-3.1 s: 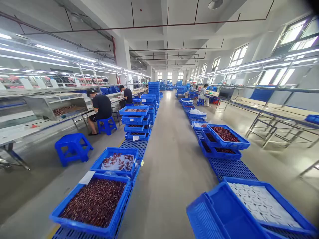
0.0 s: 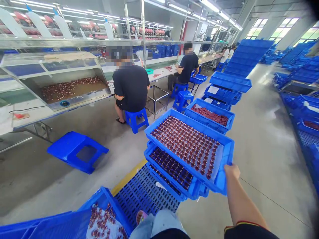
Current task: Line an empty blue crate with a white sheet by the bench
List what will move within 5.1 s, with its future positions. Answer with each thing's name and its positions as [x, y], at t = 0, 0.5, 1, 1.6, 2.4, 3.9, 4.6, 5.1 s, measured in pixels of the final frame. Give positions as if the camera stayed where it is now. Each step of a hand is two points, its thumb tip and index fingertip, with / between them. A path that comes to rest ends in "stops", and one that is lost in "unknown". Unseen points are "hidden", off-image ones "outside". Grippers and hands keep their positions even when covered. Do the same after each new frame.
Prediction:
empty blue crate: hidden hidden hidden [125, 112] [154, 101] [170, 96] [171, 95] [170, 92]
white sheet: hidden hidden hidden [113, 116] [143, 106] [160, 96] [163, 95] [163, 94]
blue crate with rows of brown parts: [187, 145] [185, 146] [178, 134] [154, 110] [166, 101] [183, 85] stops
right hand: [225, 162]/[228, 163] [226, 160]/[234, 163] [194, 145]/[203, 148] [153, 128]/[157, 130] [157, 120]/[160, 120] [186, 113]/[189, 114] [188, 110]/[190, 111] [176, 90]/[179, 93]

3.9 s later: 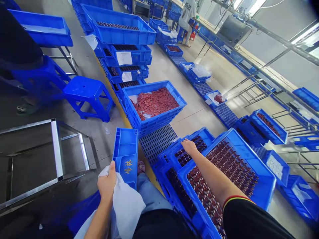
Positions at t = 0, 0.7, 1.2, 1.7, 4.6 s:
empty blue crate: [125, 163] [120, 159] [124, 158] [115, 156] [52, 166]
white sheet: [121, 207] [119, 191] [124, 196] [125, 178] [6, 213]
left hand: [113, 163]/[114, 175] [110, 157]/[111, 168] [109, 158]/[115, 166] [112, 151]/[119, 155] outside
right hand: [181, 148]/[181, 145] [180, 144]/[180, 140] [121, 141]/[128, 133] [112, 141]/[125, 126] [60, 130]/[64, 131]

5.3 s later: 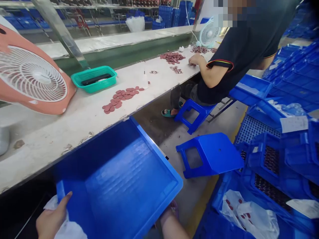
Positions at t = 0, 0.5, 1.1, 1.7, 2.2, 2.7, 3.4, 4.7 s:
empty blue crate: [120, 186] [134, 188] [144, 195] [143, 192] stops
white sheet: [66, 226] outside outside outside [143, 191] [138, 192] [136, 187] [146, 188]
left hand: [73, 192]/[63, 208] [91, 214]/outside outside [127, 234]/outside unknown

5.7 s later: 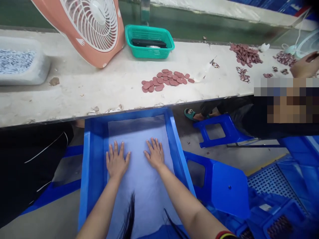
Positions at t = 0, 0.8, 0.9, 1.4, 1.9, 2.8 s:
white sheet: [141, 176] [138, 172] [139, 173] [138, 184] [138, 173] [138, 172]
left hand: [126, 150]/[119, 141] [130, 198]/[122, 188] [130, 198]/[122, 188] [131, 157]/[122, 148] [131, 133]/[126, 124] [133, 197]/[126, 188]
right hand: [146, 150]/[148, 139] [157, 186]/[164, 174] [160, 186]/[166, 174] [143, 161]/[145, 149] [142, 128]/[144, 121] [151, 193]/[155, 178]

